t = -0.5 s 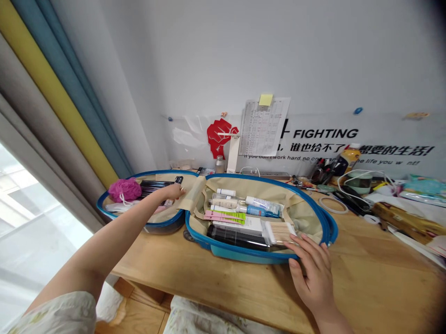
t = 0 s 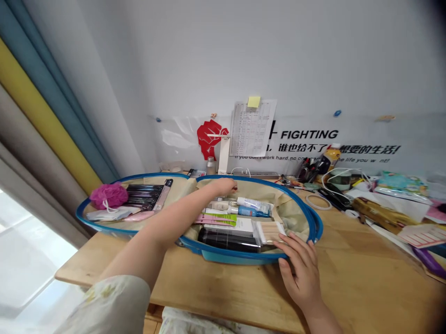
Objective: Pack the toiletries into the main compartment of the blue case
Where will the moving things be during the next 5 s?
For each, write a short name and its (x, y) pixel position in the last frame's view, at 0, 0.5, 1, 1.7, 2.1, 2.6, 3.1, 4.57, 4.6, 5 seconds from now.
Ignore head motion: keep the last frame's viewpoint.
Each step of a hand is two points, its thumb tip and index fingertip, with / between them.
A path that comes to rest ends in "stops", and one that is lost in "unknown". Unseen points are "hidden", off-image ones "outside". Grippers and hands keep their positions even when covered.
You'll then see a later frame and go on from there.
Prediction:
small brownish cosmetic item: (235, 189) (242, 192) (237, 186) (241, 192) stops
left hand: (236, 193)/(236, 188) (243, 198)/(241, 194) (238, 192)/(236, 187) (240, 194)/(238, 189) (241, 192)/(238, 188) (244, 192)/(243, 186) (245, 194)/(244, 188) (240, 173)/(241, 169) (239, 171)/(241, 166) (145, 202)/(152, 197)

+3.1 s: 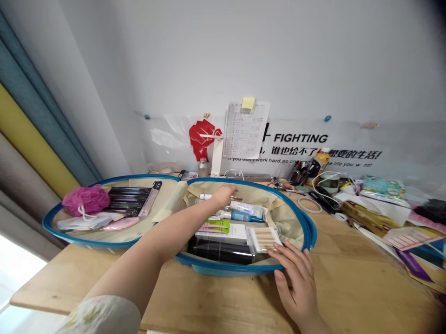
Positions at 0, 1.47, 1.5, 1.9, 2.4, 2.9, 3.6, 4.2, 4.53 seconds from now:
magenta bath pouf: (86, 199) (86, 199) (86, 199) (86, 199) (86, 199) (86, 199) (86, 199) (93, 200) (99, 193)
pink oval sponge in clear wrapper: (123, 223) (123, 223) (123, 223) (123, 223) (126, 212) (210, 224) (224, 249) (218, 247) (218, 247)
left hand: (238, 197)/(237, 192) (234, 176)/(235, 172) (232, 174)/(234, 169) (127, 208)/(136, 202) (128, 214)/(133, 208) (194, 233)/(210, 223) (213, 261)/(215, 256) (125, 189)/(125, 188) (117, 174)/(111, 176)

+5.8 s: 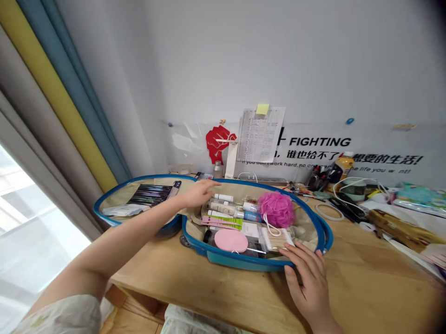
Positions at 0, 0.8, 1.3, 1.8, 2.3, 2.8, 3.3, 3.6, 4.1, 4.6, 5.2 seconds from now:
packaged makeup brush set: (154, 194) (154, 194) (154, 194) (154, 194) (154, 194) (158, 195) (164, 188) (180, 179) (223, 214) (221, 217) (221, 218)
white wipes packet: (125, 211) (132, 195) (238, 201) (251, 210) (250, 214) stops
left hand: (214, 192)/(219, 185) (137, 192)/(133, 196) (228, 198)/(237, 192) (261, 235)/(258, 212) (239, 199)/(241, 189) (154, 210)/(157, 192) (149, 194)/(154, 187) (157, 192)/(170, 178) (204, 206)/(219, 209) (210, 214)/(217, 203) (228, 217)/(226, 200)

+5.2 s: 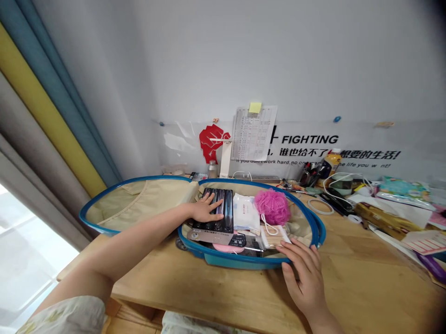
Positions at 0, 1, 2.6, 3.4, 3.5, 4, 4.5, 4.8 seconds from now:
blue hard-shell case: (201, 219) (201, 219) (271, 227) stops
packaged makeup brush set: (217, 218) (215, 216) (215, 216) (301, 219) (307, 212) (222, 200) (202, 205) (199, 203)
left hand: (224, 217)/(221, 200) (147, 242)/(149, 225) (209, 247)/(216, 234) (171, 237)/(176, 223) stops
right hand: (285, 261)/(276, 248) (278, 260)/(281, 256) (331, 230)/(329, 227) (325, 205)/(329, 210) (332, 198)/(334, 205) (233, 184)/(226, 183) (205, 197)/(205, 192) (201, 223)/(192, 210)

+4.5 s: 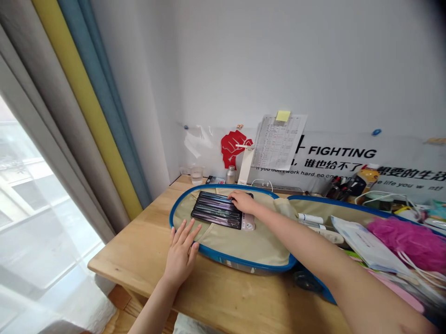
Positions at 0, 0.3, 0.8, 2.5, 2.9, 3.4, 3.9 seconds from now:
white wipes packet: (366, 244) (366, 244) (366, 244) hidden (206, 220) (197, 227) (197, 227)
left hand: (194, 240)/(201, 226) (194, 241)/(200, 226) (195, 240)/(201, 224) (200, 247)/(205, 231) stops
right hand: (226, 203)/(226, 197) (223, 229)/(213, 214) (218, 224)/(211, 214) unknown

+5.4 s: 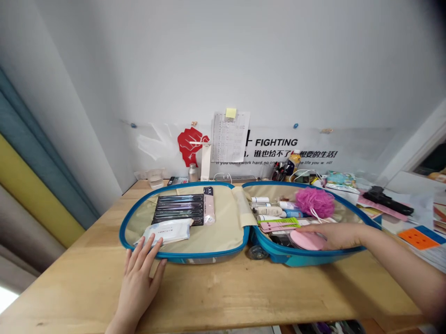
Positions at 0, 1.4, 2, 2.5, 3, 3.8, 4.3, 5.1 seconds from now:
pink oval sponge in clear wrapper: (307, 239) (304, 211) (204, 231) (198, 234) (202, 231) stops
pink and green razor pack: (279, 223) (279, 223) (279, 223) (279, 223) (279, 223) (276, 221) (226, 213) (207, 222)
right hand: (322, 254)/(296, 229) (301, 202)/(294, 203) (205, 234)/(197, 229) (198, 242)/(191, 230) (261, 204)/(257, 202) (286, 224)/(278, 220) (237, 213)/(228, 211) (218, 208)/(213, 207)

